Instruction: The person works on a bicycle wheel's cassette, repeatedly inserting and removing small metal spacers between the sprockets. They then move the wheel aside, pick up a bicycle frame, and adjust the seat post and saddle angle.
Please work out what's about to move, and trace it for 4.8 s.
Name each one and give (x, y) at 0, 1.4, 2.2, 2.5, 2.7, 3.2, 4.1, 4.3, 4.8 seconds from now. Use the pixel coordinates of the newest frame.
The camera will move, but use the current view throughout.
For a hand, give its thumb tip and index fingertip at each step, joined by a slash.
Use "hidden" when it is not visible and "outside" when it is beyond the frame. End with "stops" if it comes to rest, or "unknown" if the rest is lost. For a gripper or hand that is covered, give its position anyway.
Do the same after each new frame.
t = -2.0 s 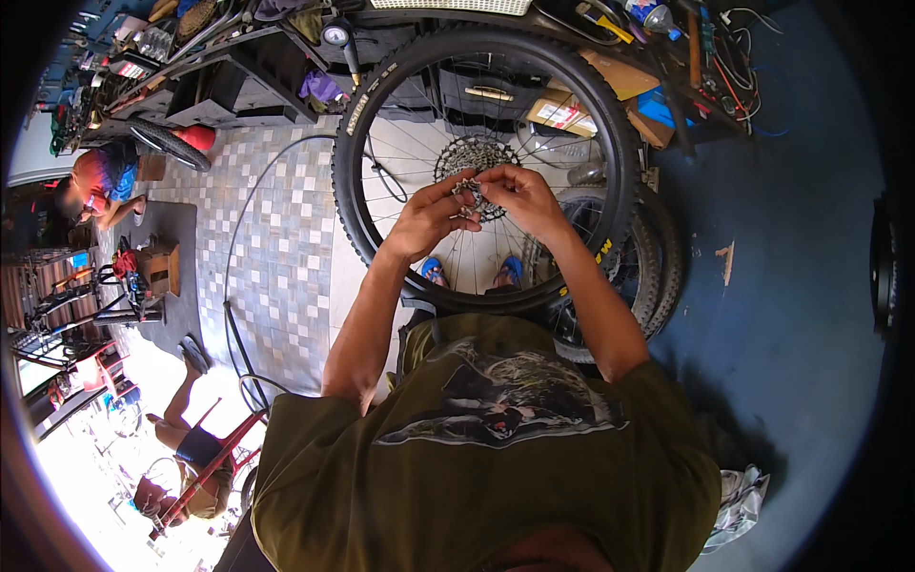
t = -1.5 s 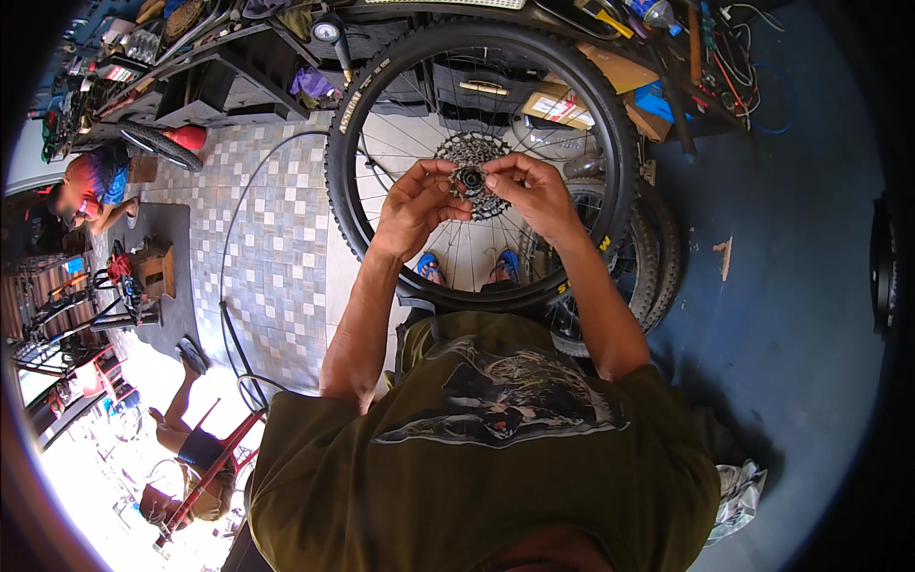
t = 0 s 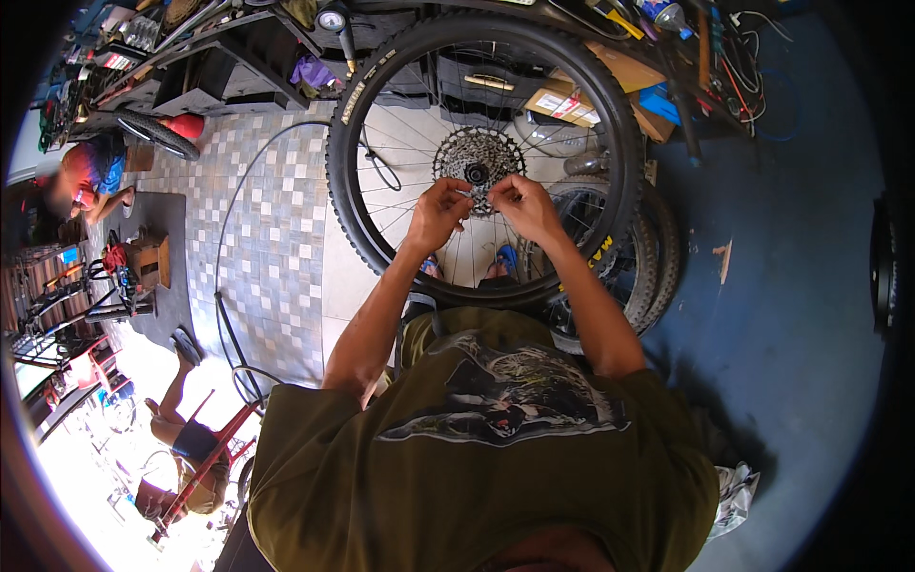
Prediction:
small metal sprocket: (476, 194) (477, 173) (475, 174) (474, 172) (470, 171) (470, 170) (465, 171) (468, 170) (464, 159)
left hand: (469, 203)/(469, 192) (467, 177)/(454, 181) (466, 167)/(471, 160) (460, 166)/(470, 157) (457, 163)/(468, 153) (458, 161)/(470, 153) (453, 159)/(457, 144) stops
right hand: (489, 197)/(494, 194) (491, 166)/(498, 157) (481, 187)/(477, 154) (473, 188)/(476, 149) (471, 191)/(469, 150) (469, 188)/(471, 149) (469, 192)/(469, 155) (472, 192)/(472, 155) (476, 180)/(480, 152)

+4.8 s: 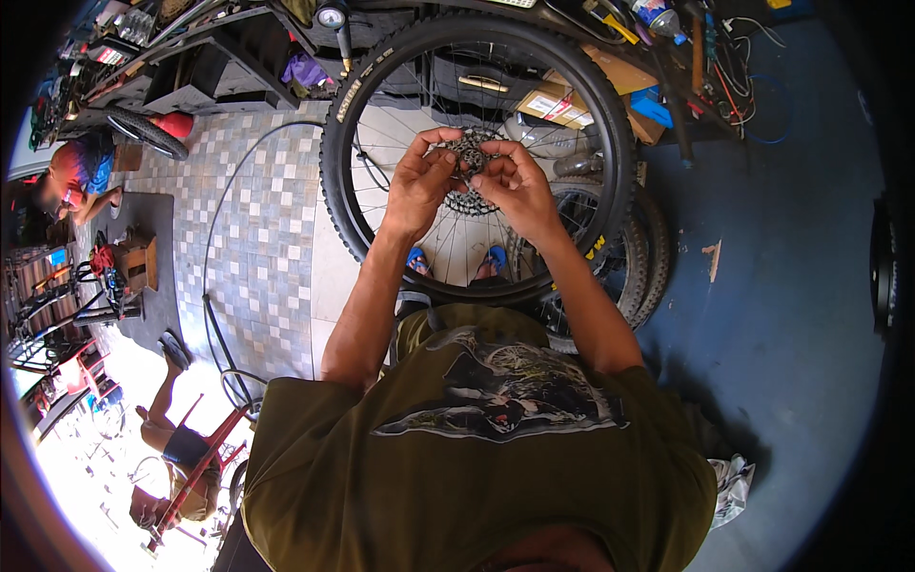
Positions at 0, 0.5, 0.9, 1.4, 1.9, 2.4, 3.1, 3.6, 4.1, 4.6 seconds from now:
small metal sprocket: (465, 159) (465, 157) (469, 158) (461, 165) (462, 174) (462, 174) (468, 201) (471, 172) stops
left hand: (450, 157)/(460, 140) (445, 152)/(457, 137) (455, 160)/(461, 141) (440, 157)/(456, 145) (446, 162)/(460, 151) (443, 156)/(455, 147) (462, 211)/(462, 198) (458, 167)/(457, 166) (458, 170)/(456, 168) (460, 173)/(455, 173)
right hand: (477, 179)/(481, 152) (481, 168)/(474, 147) (486, 170)/(476, 146) (466, 189)/(470, 153) (460, 196)/(463, 155) (462, 198)/(467, 159) (475, 205)/(474, 191) (479, 164)/(476, 164) (478, 162)/(478, 162) (482, 170)/(487, 165)

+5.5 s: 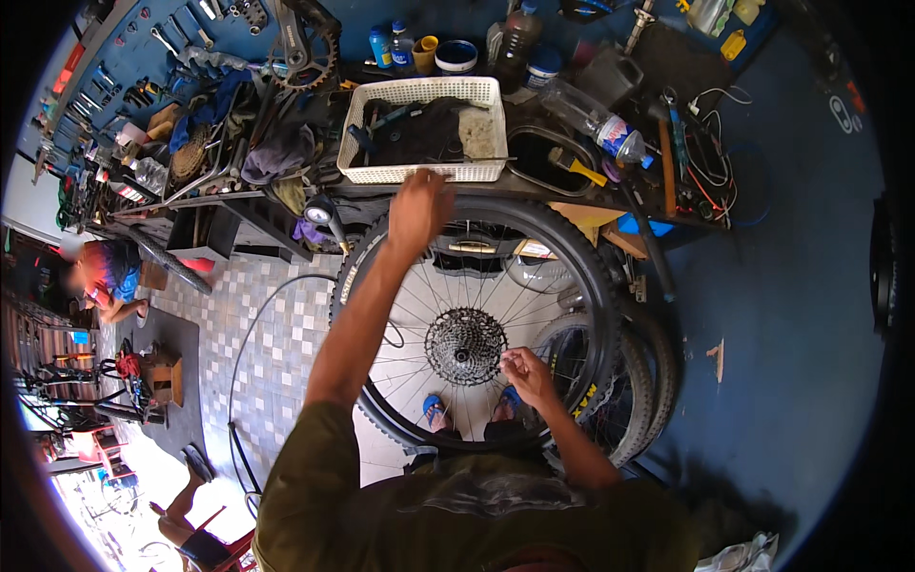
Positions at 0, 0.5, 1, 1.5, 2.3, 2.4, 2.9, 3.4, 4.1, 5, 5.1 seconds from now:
cassette lockring: hidden hidden (435, 232) (449, 362) (461, 332) stops
left hand: (449, 195)/(446, 180) (434, 141)/(425, 133) (443, 226)/(441, 222) (456, 369)/(445, 351) (467, 349)/(465, 331) (466, 350)/(463, 329) (459, 348)/(460, 337) (455, 347)/(465, 335) (462, 349)/(456, 335) (462, 353)/(458, 339) (457, 354)/(462, 337)
right hand: (502, 364)/(505, 355) (522, 363)/(524, 357) (506, 348)/(512, 324) (468, 402)/(468, 380) (493, 404)/(498, 387) (493, 401)/(497, 385) (495, 405)/(499, 389) stops

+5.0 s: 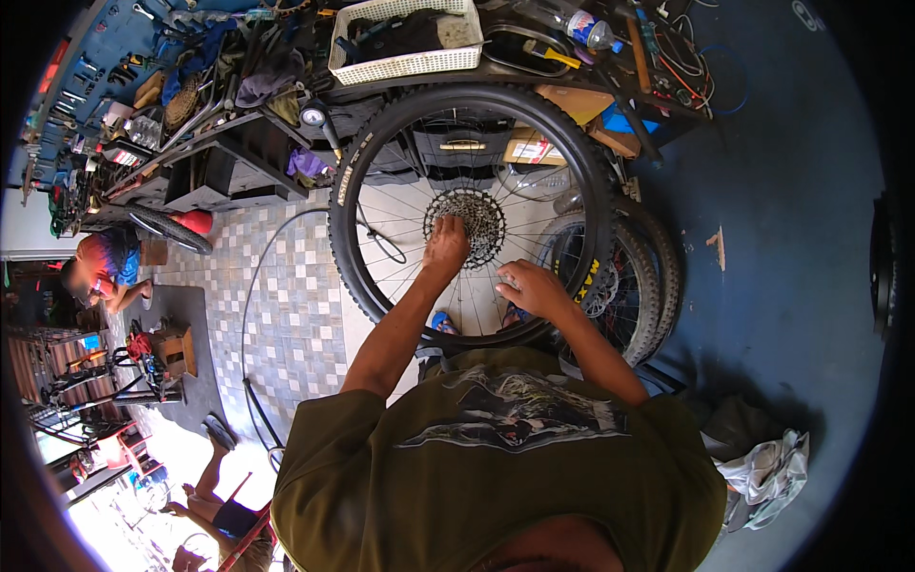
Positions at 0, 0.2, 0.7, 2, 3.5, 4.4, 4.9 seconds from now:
left hand: (464, 239)/(458, 225) (458, 241)/(462, 223) (463, 236)/(458, 219) (464, 234)/(454, 220) (317, 41)/(316, 31) (309, 37)/(304, 40) (279, 64)/(282, 57)
right hand: (500, 288)/(504, 272) (499, 289)/(503, 272) (499, 285)/(502, 268) (498, 284)/(502, 267) (508, 296)/(513, 285) (519, 271)/(524, 258) (517, 267)/(521, 254)

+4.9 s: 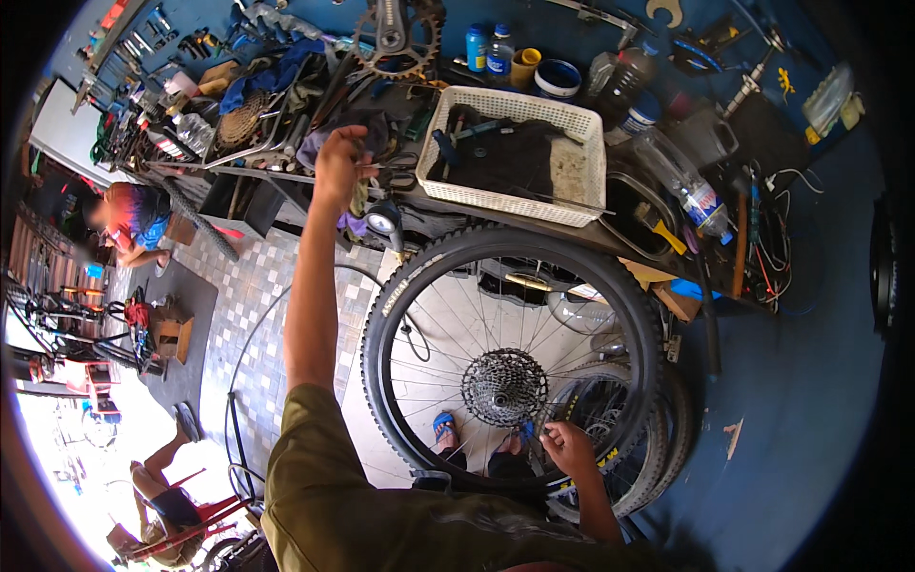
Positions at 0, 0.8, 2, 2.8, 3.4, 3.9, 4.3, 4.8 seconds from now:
lockring socket tool: (357, 149) hidden hidden (478, 393) (499, 387) stops
large adjustable wrench: hidden hidden (406, 313) (589, 475) (578, 481) (573, 477) (570, 476) (566, 472)
left hand: (355, 142)/(360, 131) (326, 117)/(325, 115) (408, 362)/(403, 365) (481, 411)/(481, 397) (497, 394)/(499, 380) (503, 398)/(502, 380) (506, 396)/(495, 379) (496, 396)/(485, 377)
right hand: (542, 439)/(549, 426) (540, 439)/(549, 427) (527, 400)/(524, 372) (593, 452)/(591, 448) (573, 466)/(576, 459) (567, 464)/(570, 457) (563, 465)/(567, 457) (557, 461)/(558, 453)

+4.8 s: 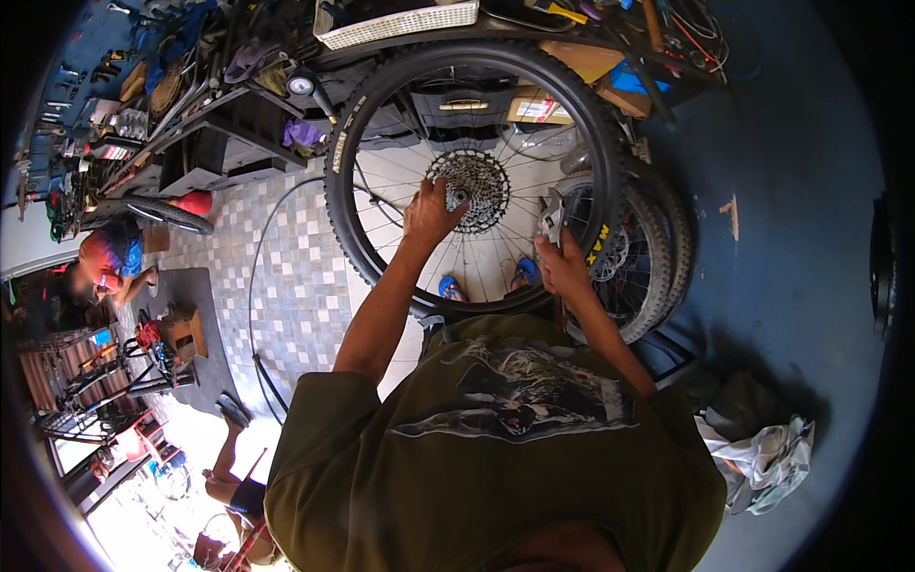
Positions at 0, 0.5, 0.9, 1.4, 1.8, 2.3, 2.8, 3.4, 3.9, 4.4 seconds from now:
large adjustable wrench: (555, 250) (552, 244) (548, 243) (551, 231) (546, 230) (536, 217) (528, 202) (511, 181) (499, 164) (504, 169)
left hand: (461, 203)/(444, 188) (463, 209)/(455, 189) (469, 207)/(464, 188) (473, 202)/(458, 186) (467, 203)/(447, 197) (475, 194)/(457, 197) (469, 205)/(450, 188) (468, 206)/(423, 179) stops
right hand: (538, 237)/(540, 234) (535, 230)/(534, 235) (539, 221)/(524, 226) (534, 210)/(531, 219) (528, 212)/(526, 219) (516, 204)/(516, 203) (502, 196)/(511, 188) (477, 194)/(495, 190) stops

